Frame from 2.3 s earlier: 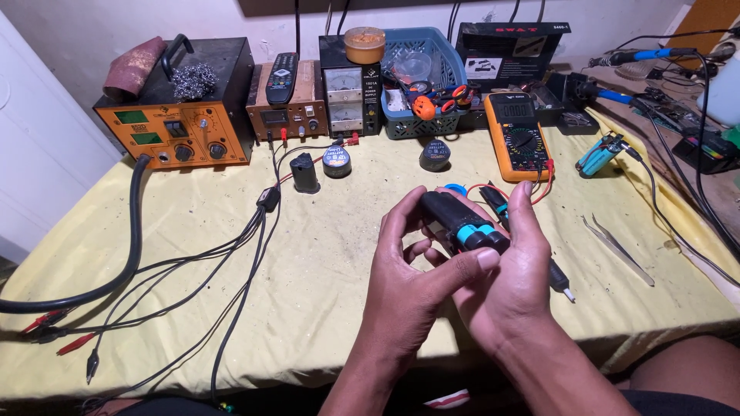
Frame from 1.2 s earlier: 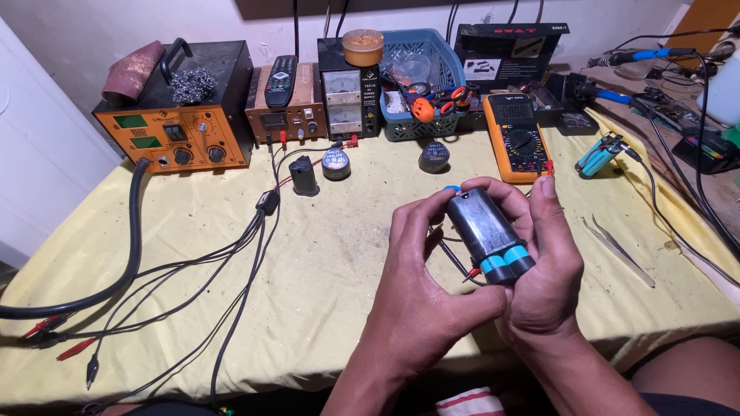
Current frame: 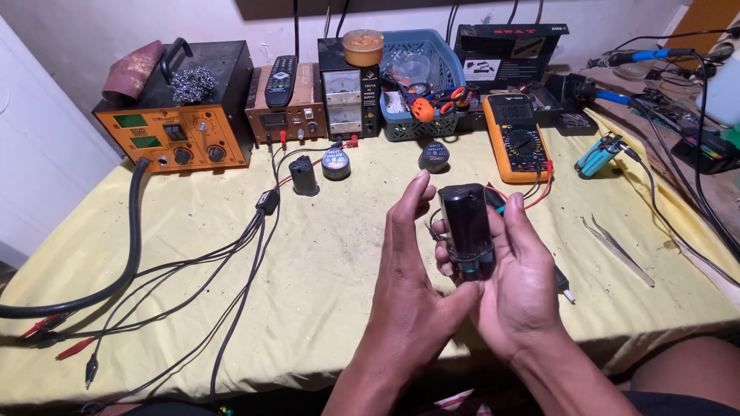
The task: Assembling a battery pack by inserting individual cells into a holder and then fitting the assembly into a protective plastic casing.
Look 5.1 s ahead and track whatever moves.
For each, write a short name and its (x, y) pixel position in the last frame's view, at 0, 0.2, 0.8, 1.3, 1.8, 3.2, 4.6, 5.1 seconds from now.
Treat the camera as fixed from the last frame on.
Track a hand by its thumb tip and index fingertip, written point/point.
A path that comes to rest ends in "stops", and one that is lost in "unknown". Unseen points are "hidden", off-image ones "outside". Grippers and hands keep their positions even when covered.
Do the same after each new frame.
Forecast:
black battery pack with teal cells: (467, 228) (471, 233) (479, 240) (466, 239) (447, 243) (427, 245) (431, 250) (416, 251)
left hand: (471, 278)/(423, 176) (477, 287)/(433, 185) (475, 291)/(458, 198) (484, 294)/(425, 192) (469, 291)/(417, 203) (445, 292)/(408, 213) (452, 296)/(412, 220) (404, 240)/(426, 243)
right hand: (517, 195)/(449, 199) (524, 192)/(446, 201) (524, 198)/(475, 191) (507, 202)/(443, 217) (479, 210)/(429, 228) (461, 218)/(419, 235) (468, 222)/(416, 238) (472, 228)/(424, 252)

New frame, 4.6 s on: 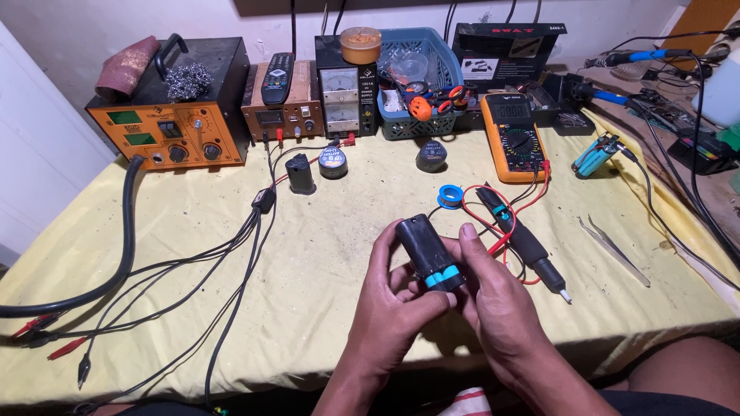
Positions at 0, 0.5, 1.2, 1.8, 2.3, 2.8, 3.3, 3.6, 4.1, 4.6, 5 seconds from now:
black battery pack with teal cells: (429, 252) (414, 253) (391, 263) (364, 258) (365, 261) (364, 259) (362, 261) (364, 261) (359, 264) (360, 275) (362, 274)
round black plastic casing cap: (431, 155) (431, 155) (431, 155) (431, 155) (431, 155) (431, 155) (425, 156) (426, 153) (429, 201) (429, 272) (429, 275)
left hand: (450, 299)/(410, 222) (402, 243)/(424, 245) (425, 270)/(377, 245) (354, 243)/(364, 263) (358, 248)/(365, 261) (356, 249)/(364, 258) (357, 253)/(362, 262) (359, 254)/(362, 260) (372, 261)/(357, 254) (379, 277)/(359, 262) (382, 279)/(359, 262)
right hand: (466, 225)/(414, 240) (471, 231)/(422, 254) (430, 239)/(391, 265) (423, 209)/(413, 219) (425, 173)/(433, 135) (422, 171)/(427, 132) (419, 166)/(420, 141) (423, 162)/(422, 139) (430, 223)/(435, 181) (435, 300)/(432, 246) (433, 291)/(431, 251)

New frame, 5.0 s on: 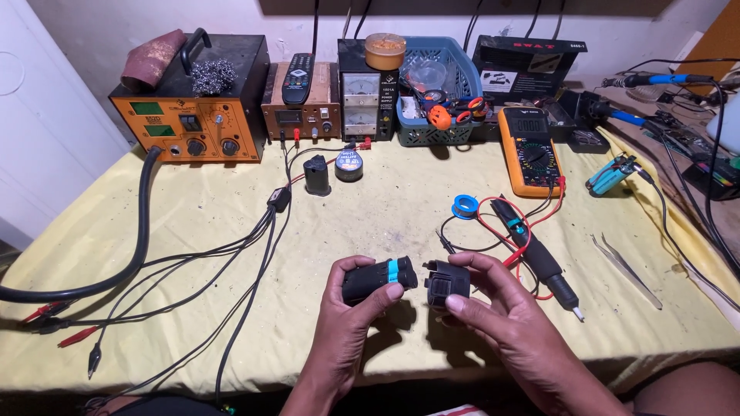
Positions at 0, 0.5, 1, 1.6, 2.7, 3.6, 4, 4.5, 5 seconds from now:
black battery pack with teal cells: (378, 280) (379, 279) (379, 282) (383, 285) (404, 255) (435, 267) (434, 268) (435, 269) (437, 276)
round black plastic casing cap: (447, 284) (440, 284) (432, 283) (426, 287) (425, 292) (418, 294) stops
left hand: (399, 286)/(375, 267) (397, 288)/(374, 265) (400, 292)/(378, 268) (404, 292)/(387, 269) (441, 248)/(403, 267) (423, 319)/(398, 250) (441, 303)/(421, 274) (439, 308)/(420, 276) (429, 309)/(417, 271)
right hand: (450, 300)/(448, 261) (438, 308)/(438, 260) (433, 309)/(431, 262) (429, 312)/(424, 265) (417, 313)/(404, 274) (438, 304)/(444, 238) (427, 284)/(427, 238) (432, 289)/(430, 239) (436, 301)/(436, 250)

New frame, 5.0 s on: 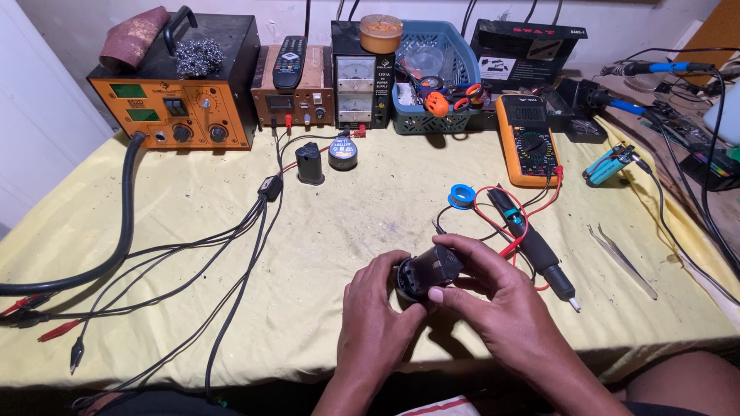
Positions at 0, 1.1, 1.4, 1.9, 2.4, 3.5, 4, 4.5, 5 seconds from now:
black battery pack with teal cells: (432, 268) (435, 276) (439, 271) (459, 263) (466, 264) (464, 242) (452, 251) (482, 249) (478, 249)
left hand: (424, 302)/(412, 263) (400, 313)/(396, 265) (406, 309)/(395, 265) (417, 298)/(396, 264) (419, 295)/(396, 265) (424, 296)/(399, 261) (418, 293)/(403, 255) (422, 290)/(395, 253) (422, 290)/(395, 253)
right hand: (431, 294)/(432, 242) (432, 303)/(444, 253) (435, 297)/(454, 248) (457, 277)/(489, 251) (471, 255)/(492, 225) (457, 250)/(481, 216) (450, 255)/(470, 233) (504, 242)/(501, 241) (505, 247)/(495, 249)

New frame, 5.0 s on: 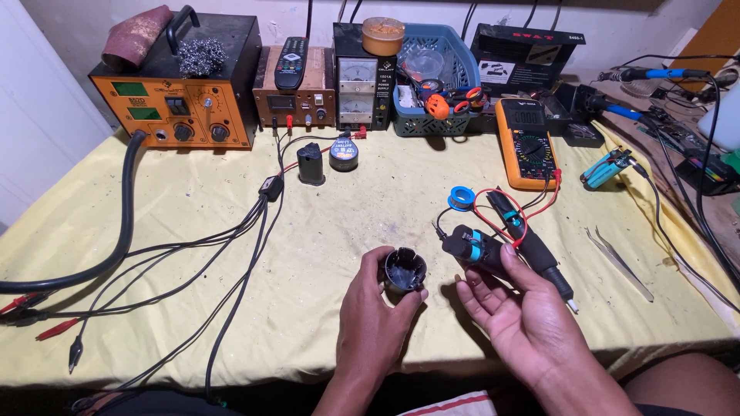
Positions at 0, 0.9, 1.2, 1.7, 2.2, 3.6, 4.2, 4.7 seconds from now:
black battery pack with teal cells: (478, 251) (438, 267) (435, 269) (439, 268) (432, 273) (409, 258) (395, 270) (369, 260)
round black plastic casing cap: (405, 272) (397, 278) (396, 278) (400, 279) (399, 284) (395, 285) (393, 296) (385, 282)
left hand: (422, 291)/(396, 254) (413, 297)/(402, 254) (409, 301)/(402, 254) (410, 302)/(407, 248) (409, 307)/(413, 252) (383, 284)/(404, 252) (379, 252)/(401, 264) (339, 245)/(380, 246)
right hand: (504, 249)/(495, 251) (440, 275)/(456, 243) (434, 279)/(452, 244) (439, 284)/(452, 243) (433, 295)/(434, 250) (428, 269)/(423, 225) (413, 276)/(398, 250) (427, 279)/(421, 263)

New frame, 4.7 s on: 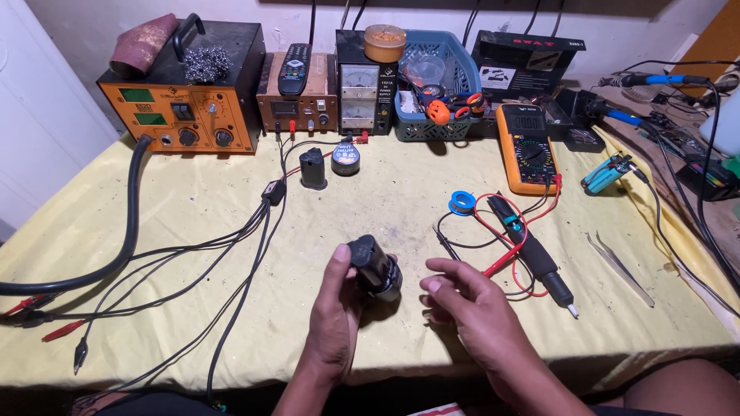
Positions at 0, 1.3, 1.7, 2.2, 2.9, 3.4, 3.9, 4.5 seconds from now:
black battery pack with teal cells: (371, 262) (359, 261) (364, 260) (364, 262) (366, 258) (413, 289) (420, 295) (420, 295)
round black plastic casing cap: (386, 284) (378, 277) (379, 275) (379, 276) (380, 273) (398, 282) (406, 287) (406, 287)
left hand: (341, 248)/(382, 249) (331, 251)/(363, 251) (343, 255)/(363, 252) (346, 257)/(367, 249) (349, 255)/(364, 246) (409, 303)/(375, 238) (413, 309)/(389, 250) (415, 308)/(396, 258)
right hand: (428, 282)/(423, 266) (425, 306)/(416, 297) (424, 307)/(414, 300) (425, 309)/(413, 303) (421, 310)/(410, 302) (421, 306)/(395, 269) (428, 314)/(407, 278) (428, 313)/(411, 281)

